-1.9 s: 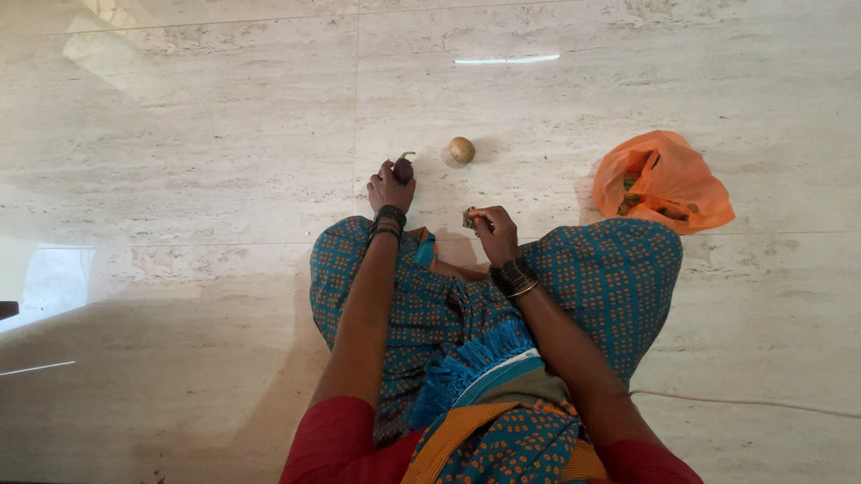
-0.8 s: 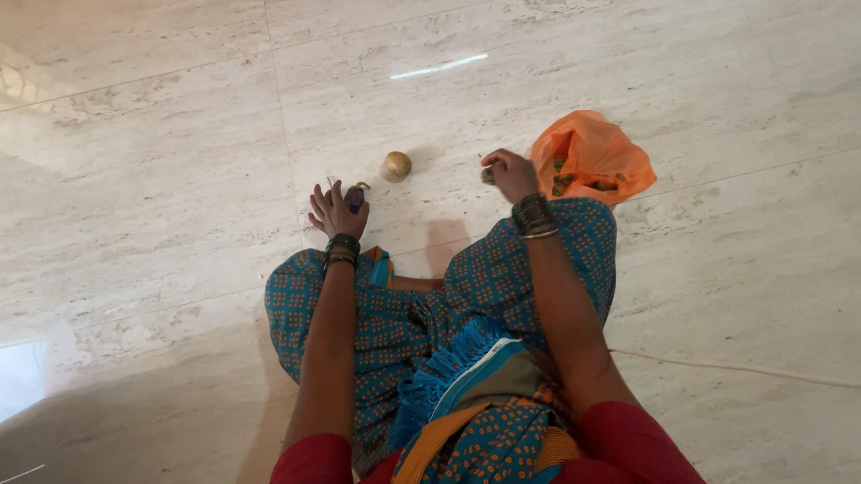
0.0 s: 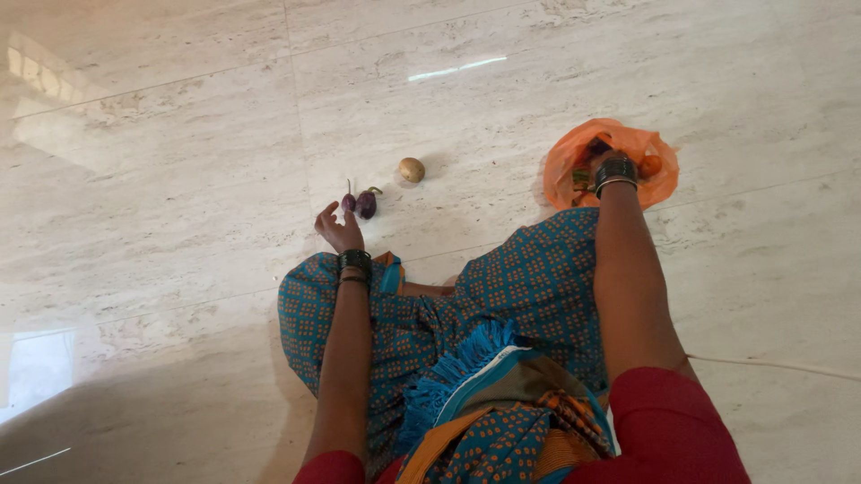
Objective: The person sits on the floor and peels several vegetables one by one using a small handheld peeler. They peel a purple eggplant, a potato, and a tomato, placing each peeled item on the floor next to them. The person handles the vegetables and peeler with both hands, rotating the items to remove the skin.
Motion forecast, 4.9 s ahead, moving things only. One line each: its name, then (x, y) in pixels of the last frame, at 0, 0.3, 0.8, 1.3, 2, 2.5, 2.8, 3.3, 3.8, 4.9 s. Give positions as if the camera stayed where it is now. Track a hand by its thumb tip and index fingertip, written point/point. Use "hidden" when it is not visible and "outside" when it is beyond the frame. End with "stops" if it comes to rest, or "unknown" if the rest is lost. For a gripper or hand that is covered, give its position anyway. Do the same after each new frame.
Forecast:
red-orange tomato: hidden hidden hidden (453, 223) (411, 230) stops
small greenish handheld peeler: hidden hidden hidden (456, 250) (422, 230) (418, 232) (405, 241) (440, 217) (413, 226) (413, 227)
left hand: (348, 210)/(335, 204) (362, 230)/(354, 222) (422, 250)/(421, 244) (411, 234)/(428, 229) (398, 225)/(421, 221) (395, 226)/(421, 227) (397, 226)/(419, 226) (403, 223)/(423, 225) (399, 222)/(423, 222) (388, 224)/(418, 234)
right hand: (590, 165)/(597, 160) (587, 164)/(597, 156) (583, 167)/(598, 153) (442, 234)/(461, 214) (428, 235)/(419, 223) (424, 237)/(414, 225) (417, 243)/(402, 231) (443, 221)/(443, 207) (422, 240)/(409, 229) (425, 237)/(410, 222)

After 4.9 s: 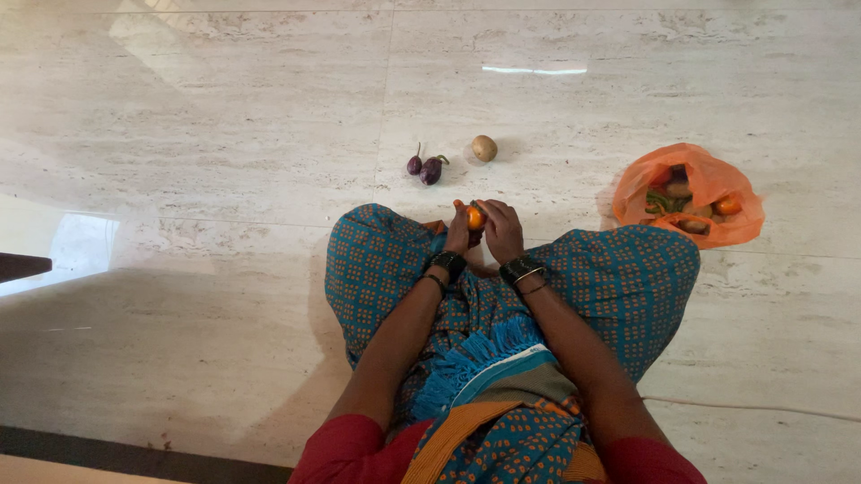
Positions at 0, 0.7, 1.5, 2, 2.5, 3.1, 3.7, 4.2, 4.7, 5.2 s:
small greenish handheld peeler: (480, 207) (474, 204) (480, 200) (484, 201) (484, 199) (488, 206) (499, 209) (486, 205) (490, 207) (493, 208)
left hand: (453, 199)/(478, 217) (444, 199)/(476, 206) (457, 199)/(473, 201) (461, 198)/(481, 198) (468, 204)/(467, 196) (462, 203)/(467, 204) (477, 212)/(480, 202) (473, 209)/(479, 203) (464, 206)/(472, 199) (471, 211)/(474, 197)

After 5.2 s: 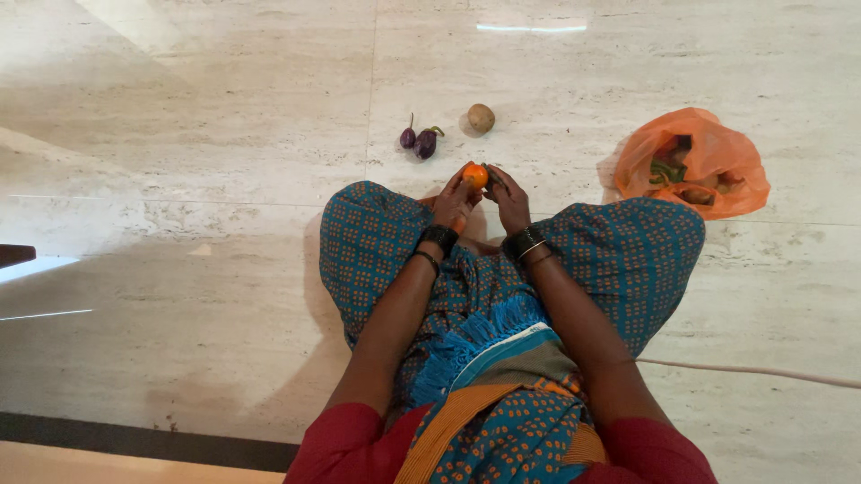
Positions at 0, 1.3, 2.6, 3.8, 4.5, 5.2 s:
right hand: (496, 183)/(490, 168) (495, 188)/(482, 168) (484, 194)/(471, 173) (484, 186)/(487, 162) stops

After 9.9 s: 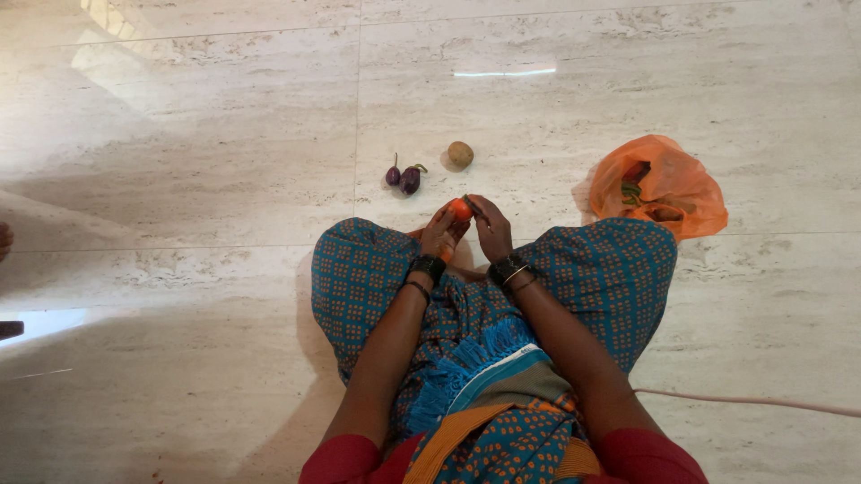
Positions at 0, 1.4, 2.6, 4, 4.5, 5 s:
right hand: (478, 215)/(471, 196) (476, 217)/(470, 199) (479, 213)/(473, 197) (472, 223)/(462, 204) (468, 225)/(456, 207) (472, 221)/(463, 204)

